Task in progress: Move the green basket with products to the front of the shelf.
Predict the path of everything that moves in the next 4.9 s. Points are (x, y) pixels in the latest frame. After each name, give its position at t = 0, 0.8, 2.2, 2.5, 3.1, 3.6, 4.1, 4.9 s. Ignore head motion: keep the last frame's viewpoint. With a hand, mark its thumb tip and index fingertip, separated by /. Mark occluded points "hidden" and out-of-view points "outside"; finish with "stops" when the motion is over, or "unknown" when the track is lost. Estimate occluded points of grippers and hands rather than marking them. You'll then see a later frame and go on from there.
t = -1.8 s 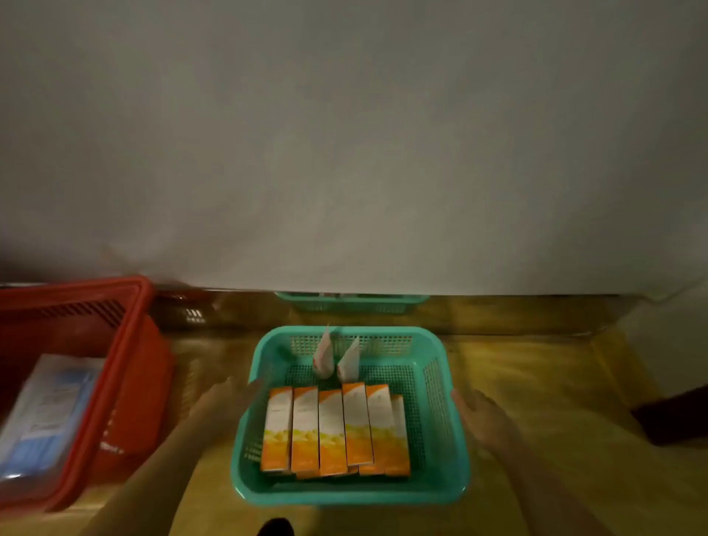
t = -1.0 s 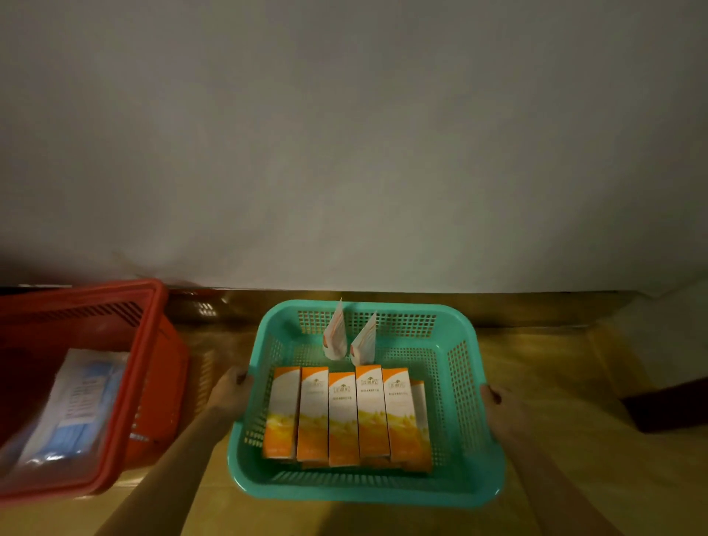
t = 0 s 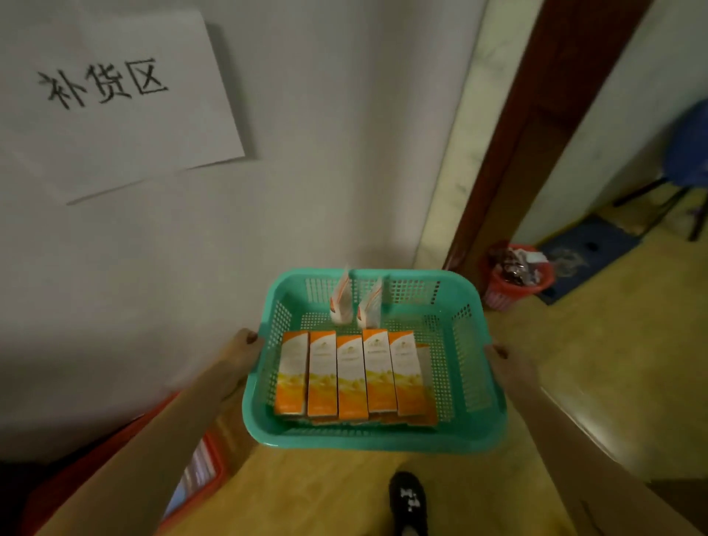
green plastic basket: (374, 360) outside hidden hidden hidden hidden hidden outside
left hand: (263, 339)/(261, 352) (476, 518)/(463, 533) unknown
right hand: (486, 345)/(481, 351) outside unknown

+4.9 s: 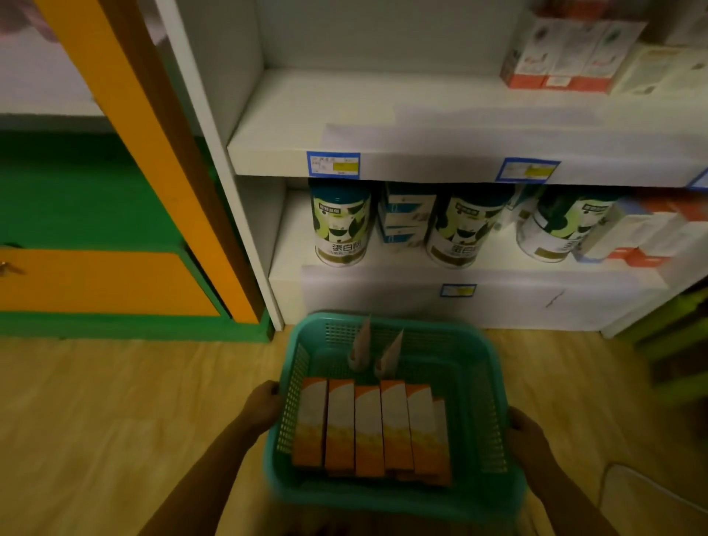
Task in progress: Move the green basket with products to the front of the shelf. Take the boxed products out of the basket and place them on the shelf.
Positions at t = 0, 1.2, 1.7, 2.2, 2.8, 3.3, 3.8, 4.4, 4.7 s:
green plastic basket: (395, 416) (385, 396) stops
orange and white box: (310, 422) (310, 422) (309, 438) (311, 457) (296, 357) hidden hidden outside outside
orange and white box: (340, 424) (340, 424) (334, 389) (330, 420) hidden hidden hidden hidden hidden
left hand: (286, 396)/(285, 399) (299, 398)/(300, 381) (315, 421)/(323, 377) (312, 439)/(320, 395) (298, 341)/(304, 326) unknown
right hand: (492, 423)/(494, 412) (387, 415)/(384, 385) (341, 425)/(338, 382) (339, 439)/(338, 404) (376, 333)/(379, 301) unknown

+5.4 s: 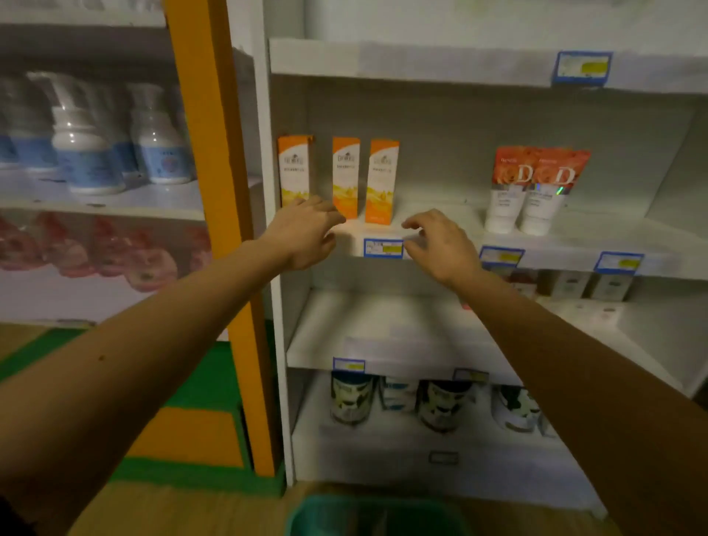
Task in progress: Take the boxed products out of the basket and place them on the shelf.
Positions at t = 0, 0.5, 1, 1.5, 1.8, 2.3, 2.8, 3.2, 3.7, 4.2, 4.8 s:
orange and white box: outside outside outside outside outside outside (440, 361) (455, 210) (459, 176) (444, 186) (445, 185)
orange and white box: outside outside outside outside outside outside (360, 308) (403, 180) (409, 181) (415, 184) (415, 184)
left hand: (336, 232)/(345, 212) (336, 452)/(337, 425) outside outside outside (328, 527)/(327, 501) (362, 287)/(361, 260) (409, 160)/(404, 133) (412, 159)/(404, 144) (400, 153)/(407, 134) (394, 284)/(394, 268)
right hand: (405, 239)/(404, 222) (376, 462)/(377, 452) outside outside outside (378, 528)/(382, 511) (433, 335)/(430, 305) (452, 181)/(454, 162) (461, 149)/(466, 134) (447, 157)/(446, 151) (456, 283)/(450, 255)

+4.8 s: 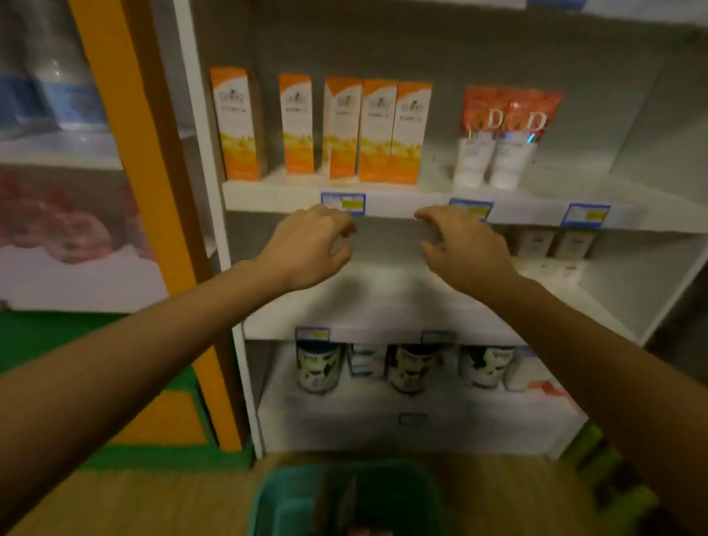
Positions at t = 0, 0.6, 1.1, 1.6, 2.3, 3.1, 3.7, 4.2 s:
orange and white box: outside outside outside outside (376, 522) (430, 144) (364, 92) (340, 112)
orange and white box: outside outside outside outside (318, 516) (321, 148) (300, 116) (301, 115)
left hand: (353, 240)/(353, 223) (329, 508)/(328, 499) outside outside (326, 504)/(320, 483) (331, 121)/(330, 99) (306, 91)/(299, 72) (300, 85)/(301, 61)
right hand: (421, 237)/(415, 206) (366, 529)/(365, 517) outside/(356, 523) outside (370, 515)/(371, 487) (432, 129)/(425, 106) (367, 67)/(369, 44) (346, 87)/(349, 66)

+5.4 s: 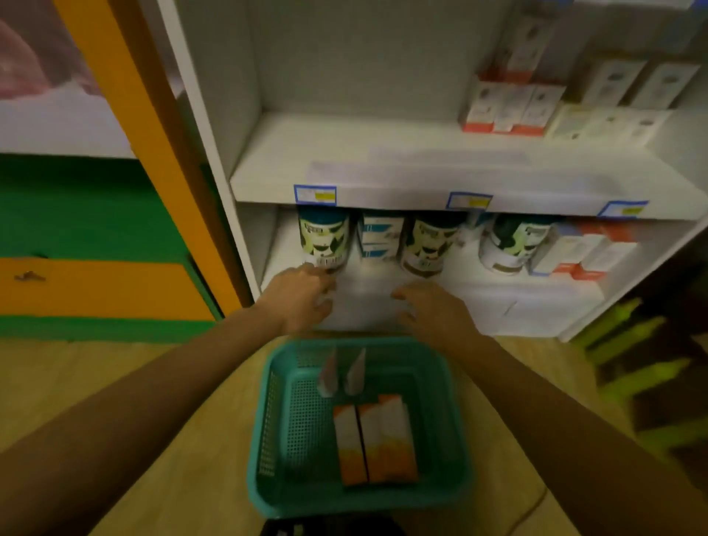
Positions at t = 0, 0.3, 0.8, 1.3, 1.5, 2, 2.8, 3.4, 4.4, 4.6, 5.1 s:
orange and white box: (396, 435) (396, 435) (395, 434) (395, 439) (394, 441) (399, 362) outside outside outside outside outside
orange and white box: (350, 444) (350, 444) (350, 444) (351, 449) (353, 451) (339, 350) outside outside outside outside outside
left hand: (332, 296)/(335, 281) (346, 379)/(341, 378) (345, 439)/(340, 410) (360, 428)/(348, 406) (360, 430)/(352, 416) (348, 339)/(342, 319) outside outside outside outside (371, 105)/(372, 43)
right hand: (398, 306)/(392, 288) (388, 401)/(394, 373) (392, 445)/(392, 387) (392, 423)/(394, 402) (389, 423)/(391, 405) (399, 352)/(410, 337) outside outside outside outside (459, 115)/(459, 67)

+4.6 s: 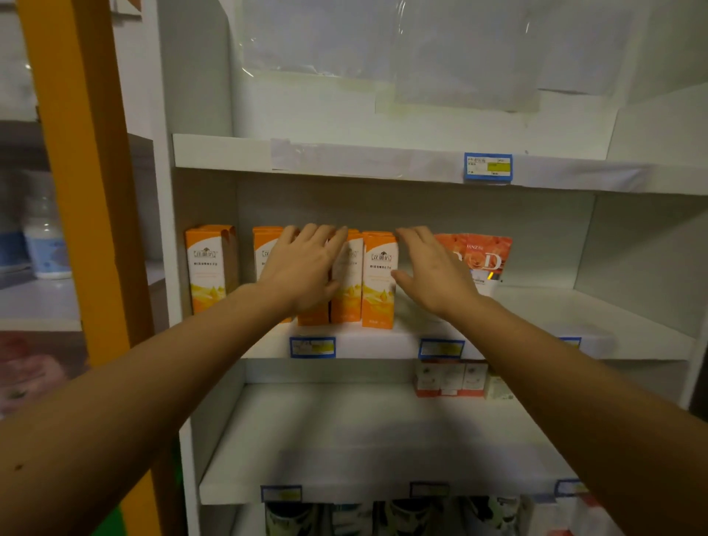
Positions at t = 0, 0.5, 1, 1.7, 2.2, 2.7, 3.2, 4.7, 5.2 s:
orange and white box: outside outside outside outside outside outside outside (373, 259) (429, 269)
orange and white box: outside outside outside outside outside outside outside (412, 269) hidden
left hand: (345, 271)/(349, 217) (322, 462)/(323, 406) outside outside outside outside (349, 518)/(341, 478) (376, 242)/(369, 217) (428, 249)/(416, 229)
right hand: (389, 266)/(395, 224) (391, 465)/(388, 419) outside outside outside outside (396, 528)/(394, 487) (418, 240)/(421, 215) (460, 245)/(462, 236)

